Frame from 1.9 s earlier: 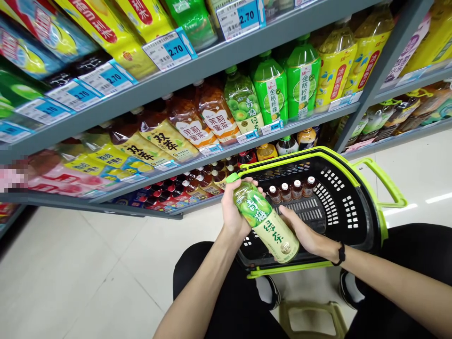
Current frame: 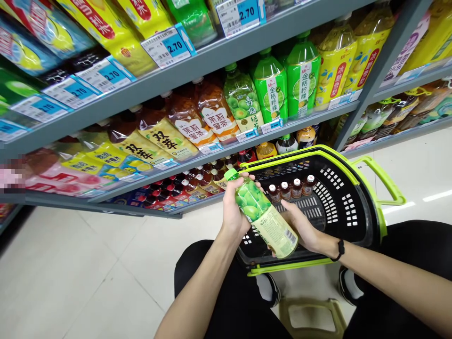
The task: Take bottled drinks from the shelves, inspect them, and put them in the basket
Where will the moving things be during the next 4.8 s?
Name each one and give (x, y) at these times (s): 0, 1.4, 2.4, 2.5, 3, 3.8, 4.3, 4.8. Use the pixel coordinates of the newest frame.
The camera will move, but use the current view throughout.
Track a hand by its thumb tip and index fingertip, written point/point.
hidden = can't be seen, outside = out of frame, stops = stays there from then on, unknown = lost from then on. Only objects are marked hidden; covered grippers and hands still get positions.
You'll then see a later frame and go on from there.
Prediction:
right hand: (279, 200)/(257, 227) (277, 208)/(280, 229) (275, 210)/(261, 249) (275, 208)/(261, 242) unknown

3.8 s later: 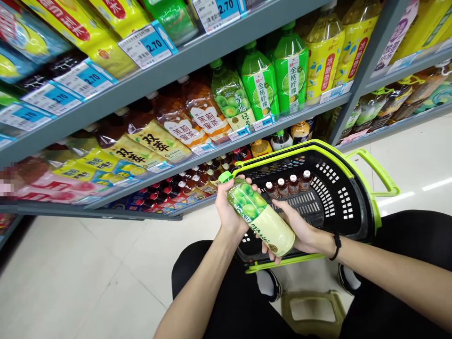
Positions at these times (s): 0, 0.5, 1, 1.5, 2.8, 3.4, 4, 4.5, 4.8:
right hand: (271, 201)/(255, 235) (270, 203)/(262, 246) (270, 200)/(272, 226) (272, 200)/(275, 221) (267, 206)/(274, 226) (269, 202)/(256, 239) (270, 202)/(262, 242) (271, 199)/(269, 233) (271, 201)/(281, 223)

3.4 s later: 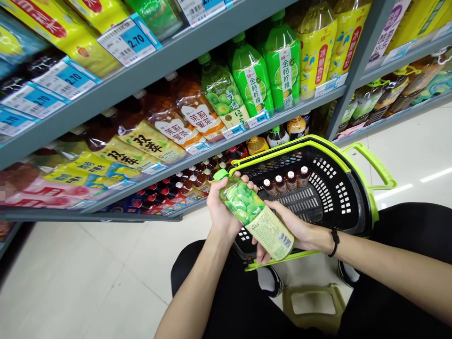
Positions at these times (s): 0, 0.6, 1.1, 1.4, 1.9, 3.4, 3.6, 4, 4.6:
green plum tea bottle with green cap: (256, 216) (256, 214) (255, 214) (253, 209) (251, 211) (249, 208) (250, 211) (249, 209) (250, 202)
left hand: (228, 177)/(237, 176) (226, 177)/(238, 175) (225, 178)/(238, 175) (226, 176)/(238, 175) (220, 179)/(236, 180) (222, 178)/(230, 175) (217, 176)/(227, 174) (214, 174)/(227, 171) (214, 173)/(234, 166)
right hand: (264, 200)/(252, 238) (266, 200)/(258, 241) (266, 197)/(265, 231) (267, 199)/(277, 220) unknown

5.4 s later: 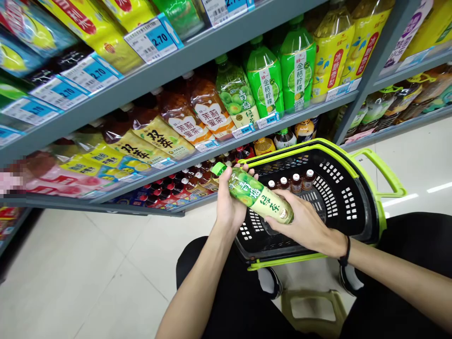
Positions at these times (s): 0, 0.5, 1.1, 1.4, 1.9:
green plum tea bottle with green cap: (256, 195) (244, 191) (307, 195) (310, 191) (288, 199)
right hand: (268, 220)/(270, 194) (259, 224)/(257, 212) (323, 204)/(325, 194) (328, 189)/(330, 183) (339, 186)/(341, 182)

